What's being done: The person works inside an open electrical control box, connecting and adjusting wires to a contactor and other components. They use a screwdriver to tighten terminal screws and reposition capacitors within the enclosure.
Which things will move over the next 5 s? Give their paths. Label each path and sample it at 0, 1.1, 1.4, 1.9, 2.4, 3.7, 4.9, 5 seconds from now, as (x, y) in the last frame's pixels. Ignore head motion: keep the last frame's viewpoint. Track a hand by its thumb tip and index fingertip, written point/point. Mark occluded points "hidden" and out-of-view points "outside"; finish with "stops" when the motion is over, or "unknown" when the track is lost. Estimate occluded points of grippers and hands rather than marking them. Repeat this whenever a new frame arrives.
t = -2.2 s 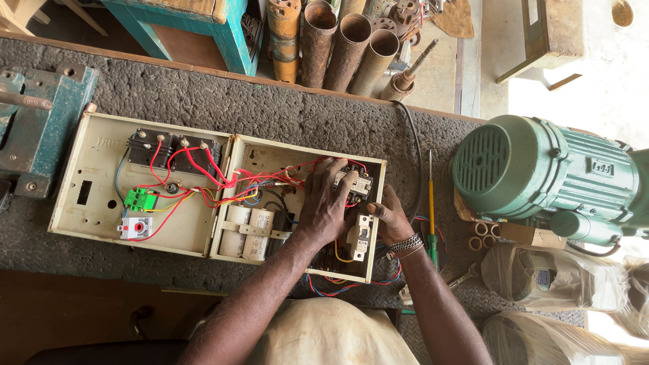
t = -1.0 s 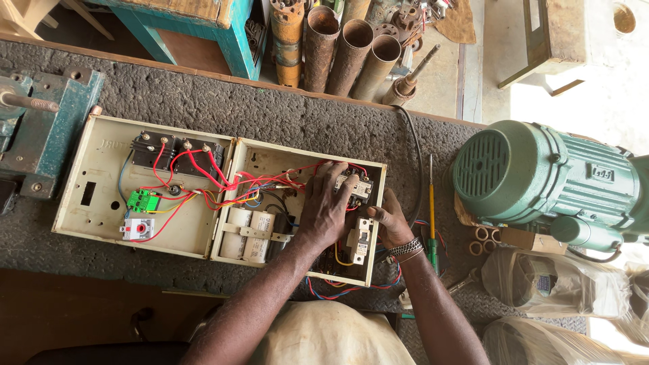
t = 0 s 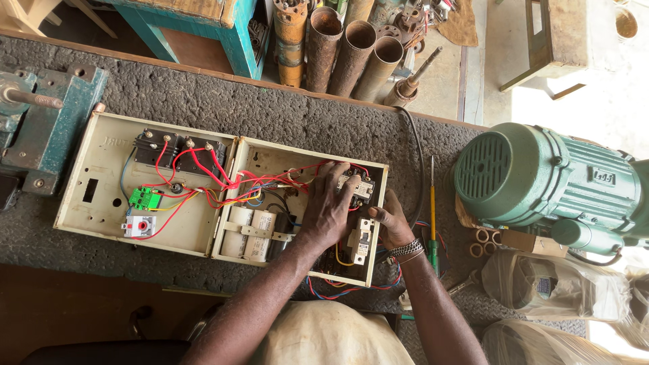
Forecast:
left hand: (347, 207)/(355, 177) (347, 206)/(356, 177) (349, 208)/(356, 177) (343, 205)/(355, 176) (353, 214)/(356, 178) (344, 232)/(349, 215) (350, 212)/(359, 176) (353, 213)/(358, 176)

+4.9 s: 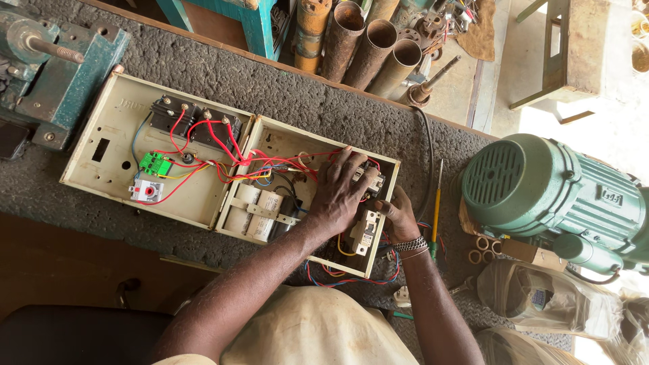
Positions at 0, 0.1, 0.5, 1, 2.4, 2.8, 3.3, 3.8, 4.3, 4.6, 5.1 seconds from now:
left hand: (358, 203)/(373, 168) (362, 205)/(373, 168) (363, 205)/(372, 168) (367, 209)/(373, 169) (368, 209)/(374, 167) (367, 209)/(374, 168) (365, 209)/(374, 166) (349, 217)/(358, 178) (349, 205)/(363, 169) (350, 202)/(363, 168) (356, 206)/(364, 170)

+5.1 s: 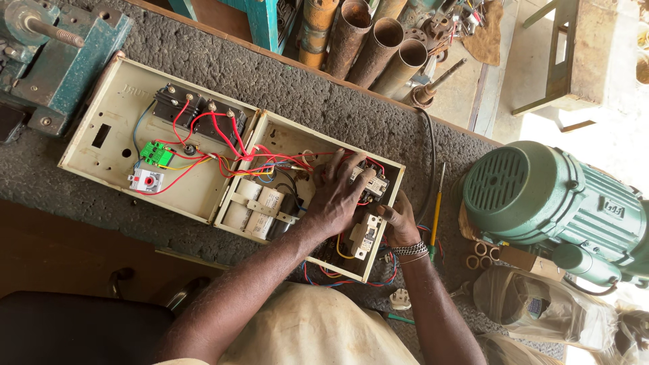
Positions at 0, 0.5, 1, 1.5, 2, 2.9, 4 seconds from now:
left hand: (360, 207)/(370, 171) (347, 210)/(368, 174) (357, 231)/(358, 207) (378, 236)/(377, 223) (363, 202)/(349, 198) (353, 192)/(347, 190) (347, 184)/(352, 185)

